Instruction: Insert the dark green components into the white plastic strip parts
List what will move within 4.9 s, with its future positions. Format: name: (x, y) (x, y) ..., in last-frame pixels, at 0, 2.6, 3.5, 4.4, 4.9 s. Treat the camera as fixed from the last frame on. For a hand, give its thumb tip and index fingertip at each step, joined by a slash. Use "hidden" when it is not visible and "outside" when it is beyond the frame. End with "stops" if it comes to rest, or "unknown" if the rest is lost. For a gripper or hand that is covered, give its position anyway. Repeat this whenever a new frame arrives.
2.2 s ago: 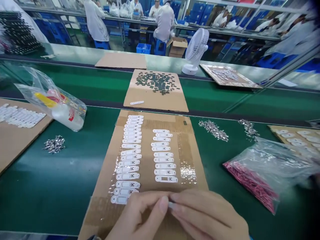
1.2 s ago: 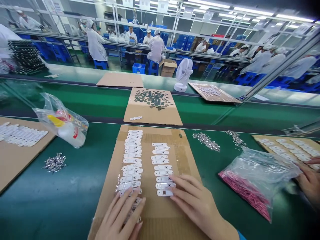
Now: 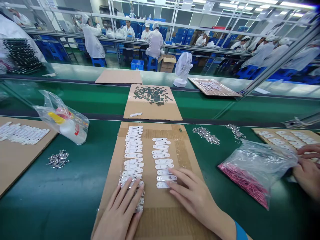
left hand: (138, 209)/(144, 186) (128, 211)/(128, 190) (140, 181)/(140, 160) (132, 196)/(130, 168) (140, 197)/(141, 169)
right hand: (173, 188)/(166, 184) (171, 167)/(168, 144) (154, 164)/(159, 141) (164, 150)/(161, 135) (165, 148)/(161, 136)

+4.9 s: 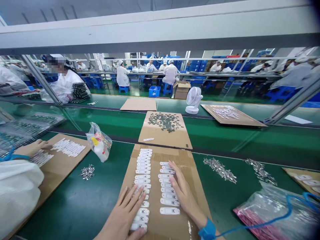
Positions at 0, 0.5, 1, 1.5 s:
left hand: (145, 224)/(148, 193) (147, 225)/(146, 189) (156, 229)/(151, 185) (155, 231)/(151, 189)

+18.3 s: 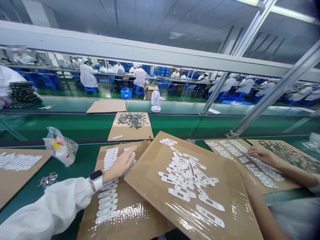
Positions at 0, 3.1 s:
left hand: (139, 156)/(139, 149) (148, 216)/(155, 191)

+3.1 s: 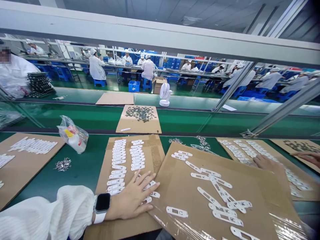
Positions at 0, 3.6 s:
empty cardboard sheet: (116, 99) (112, 93)
left hand: (154, 208)/(162, 185) (113, 97)/(114, 99)

